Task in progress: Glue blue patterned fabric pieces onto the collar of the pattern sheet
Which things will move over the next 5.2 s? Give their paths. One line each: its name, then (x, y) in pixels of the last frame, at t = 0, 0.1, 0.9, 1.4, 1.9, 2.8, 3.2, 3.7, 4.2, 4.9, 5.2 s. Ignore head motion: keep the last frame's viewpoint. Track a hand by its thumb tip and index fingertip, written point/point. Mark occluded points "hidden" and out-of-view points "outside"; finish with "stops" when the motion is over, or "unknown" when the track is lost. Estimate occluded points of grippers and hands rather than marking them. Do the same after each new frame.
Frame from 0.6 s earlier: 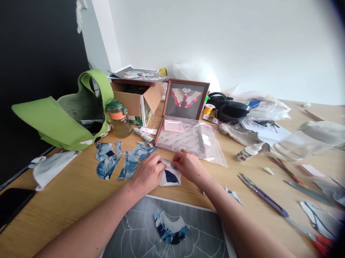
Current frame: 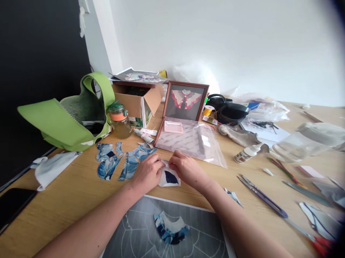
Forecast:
left hand: (156, 167)/(165, 168) (156, 167)/(165, 166) (163, 159)/(165, 159) (168, 156)/(169, 161) (165, 156)/(165, 159) (162, 160)/(166, 160) (161, 160)/(167, 161) (162, 161)/(167, 161) (163, 161)/(167, 161) (162, 161)/(166, 163) (162, 162)/(165, 164)
right hand: (172, 164)/(171, 167) (171, 165)/(171, 167) (172, 157)/(173, 162) (169, 161)/(169, 166) (168, 157)/(169, 159) (166, 159)/(165, 162) (166, 159)/(165, 162) (166, 160)/(165, 162) (167, 159)/(166, 164) stops

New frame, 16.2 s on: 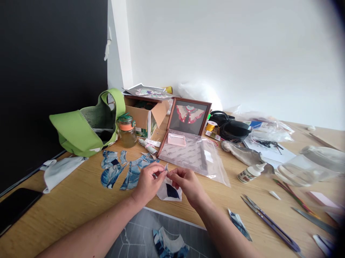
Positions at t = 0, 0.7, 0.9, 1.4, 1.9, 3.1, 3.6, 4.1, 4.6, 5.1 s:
thin translucent backing strip: hidden hidden hidden hidden hidden hidden hidden (171, 176) (184, 154) hidden
right hand: (167, 173)/(170, 179) (167, 175)/(170, 179) (167, 174)/(169, 180) (168, 177)/(171, 181) (170, 179)/(173, 182) (173, 180)/(174, 183) (172, 180)/(175, 183) (175, 179)/(177, 182) (187, 155)/(187, 157) unknown

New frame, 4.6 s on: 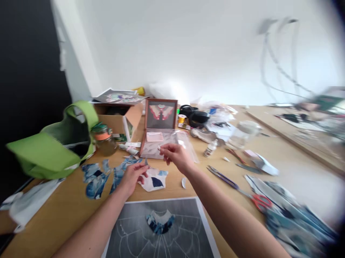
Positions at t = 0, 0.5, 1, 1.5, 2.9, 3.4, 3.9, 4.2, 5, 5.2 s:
small blue-grey fabric piece: (146, 163) (148, 163) (150, 164) (148, 160) (153, 167) (153, 168) (156, 166) (156, 167) stops
left hand: (151, 167)/(150, 169) (152, 171)/(150, 169) (153, 170)/(152, 168) (152, 168)/(152, 168) (156, 171)/(155, 174) (150, 171)/(152, 172) (157, 171)/(157, 166) (158, 169)/(154, 168) (156, 171)/(152, 169) (157, 172)/(153, 169)

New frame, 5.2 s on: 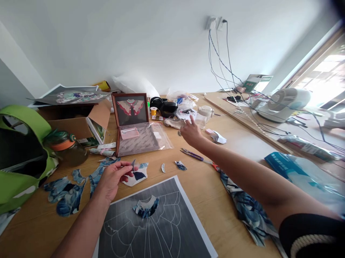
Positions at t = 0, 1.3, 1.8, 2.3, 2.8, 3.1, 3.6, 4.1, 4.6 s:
small blue-grey fabric piece: (133, 164) hidden hidden hidden (181, 247) (190, 213) (204, 224) (205, 227) (191, 216)
small white glue bottle: (181, 131) (228, 173) (213, 160) (184, 157) (198, 147) (199, 164) (207, 165) (205, 165) (205, 169)
right hand: (182, 134)/(178, 135) (235, 174)/(227, 172) (220, 163)/(214, 160) (190, 157)/(186, 155) (200, 148)/(198, 147) (200, 165)/(200, 165) (202, 168)/(205, 166) (201, 169)/(203, 167) (203, 171)/(204, 172)

